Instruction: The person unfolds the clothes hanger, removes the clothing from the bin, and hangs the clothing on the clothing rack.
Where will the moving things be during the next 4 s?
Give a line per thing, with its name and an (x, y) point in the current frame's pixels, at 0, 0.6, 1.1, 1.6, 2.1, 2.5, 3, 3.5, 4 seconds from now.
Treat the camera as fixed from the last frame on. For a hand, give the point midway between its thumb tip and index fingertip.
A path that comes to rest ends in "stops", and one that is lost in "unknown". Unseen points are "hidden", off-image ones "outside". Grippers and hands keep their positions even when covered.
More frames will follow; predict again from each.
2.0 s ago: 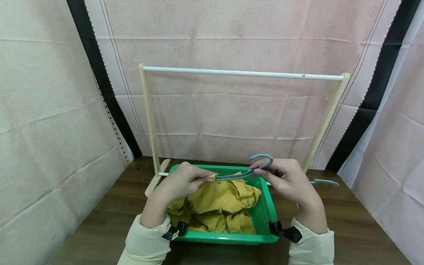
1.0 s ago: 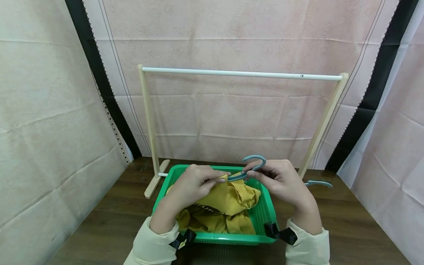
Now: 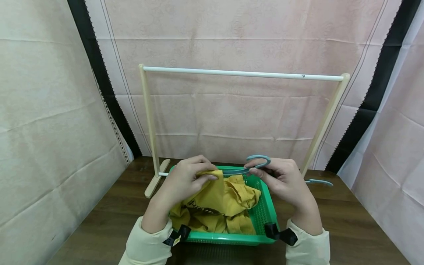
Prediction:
light blue plastic clothes hanger: (252, 168) (247, 165) (246, 165) (245, 165) (242, 167) (238, 167) (230, 168) (227, 169) (222, 164)
right hand: (248, 171) (254, 175) (252, 174) (250, 175) (248, 175) (243, 176) (235, 177) (231, 178) (238, 174)

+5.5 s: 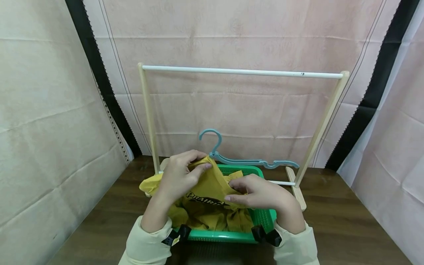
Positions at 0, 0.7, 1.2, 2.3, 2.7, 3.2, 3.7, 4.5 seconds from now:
light blue plastic clothes hanger: (216, 156) (208, 151) (199, 147) (189, 149) (191, 153) (204, 160) (209, 161) (208, 159)
left hand: (209, 163) (201, 158) (194, 154) (183, 157) (186, 162) (197, 167) stops
right hand: (225, 199) (247, 194) (253, 185) (270, 174) (269, 173) (256, 167) (244, 170) (251, 176)

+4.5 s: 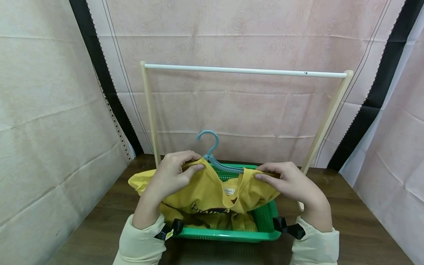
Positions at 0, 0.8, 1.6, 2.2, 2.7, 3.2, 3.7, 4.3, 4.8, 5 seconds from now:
light blue plastic clothes hanger: (210, 158) (209, 156) (218, 161) (214, 159) (218, 160) (229, 163) (226, 163) (219, 158) (218, 158) (223, 154)
yellow printed T-shirt: (213, 200) (213, 199) (216, 201) (214, 199) (216, 199) (223, 200) (222, 200) (219, 197) stops
left hand: (202, 166) (203, 163) (210, 169) (207, 167) (212, 168) (224, 173) (221, 173) (214, 168) (213, 164) (202, 167)
right hand: (253, 176) (254, 171) (236, 173) (245, 174) (246, 176) (234, 174) (232, 176) (253, 176) (252, 176) (256, 173)

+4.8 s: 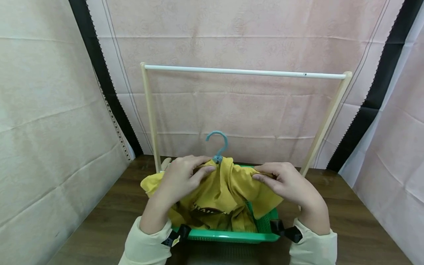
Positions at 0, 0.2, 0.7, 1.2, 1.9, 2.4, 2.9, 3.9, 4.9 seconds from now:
light blue plastic clothes hanger: (218, 158) (223, 155) (214, 162) (218, 148) (243, 111) (255, 93) (260, 91) (256, 95) (256, 95)
yellow printed T-shirt: (219, 197) (220, 196) (216, 199) (218, 192) (225, 170) (233, 159) (239, 157) (239, 160) (237, 161)
left hand: (213, 165) (202, 168) (204, 175) (201, 160) (199, 158) (200, 165) (200, 168) (201, 170) (195, 167)
right hand: (252, 177) (256, 174) (248, 178) (260, 171) (279, 139) (289, 120) (295, 115) (288, 116) (251, 179)

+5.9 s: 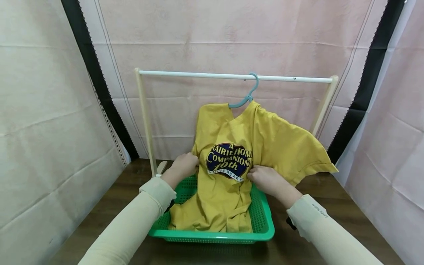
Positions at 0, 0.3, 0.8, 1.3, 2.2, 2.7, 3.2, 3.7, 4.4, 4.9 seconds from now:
left hand: (194, 170) (191, 167) (184, 157) (187, 162) (189, 168) (189, 170) (188, 169) (181, 156) (193, 177) (189, 173)
right hand: (252, 179) (253, 177) (262, 169) (250, 177) (247, 179) (252, 180) (253, 177) (263, 164) (240, 180) (242, 177)

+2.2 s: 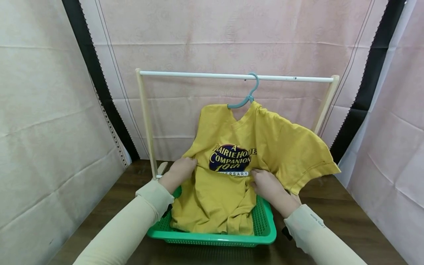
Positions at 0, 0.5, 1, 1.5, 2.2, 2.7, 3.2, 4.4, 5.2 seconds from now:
left hand: (190, 168) (190, 171) (189, 169) (182, 156) (194, 177) (190, 173) (190, 172) (200, 179) (193, 170)
right hand: (249, 180) (253, 180) (254, 177) (264, 164) (242, 180) (243, 177) (247, 176) (240, 176) (244, 174)

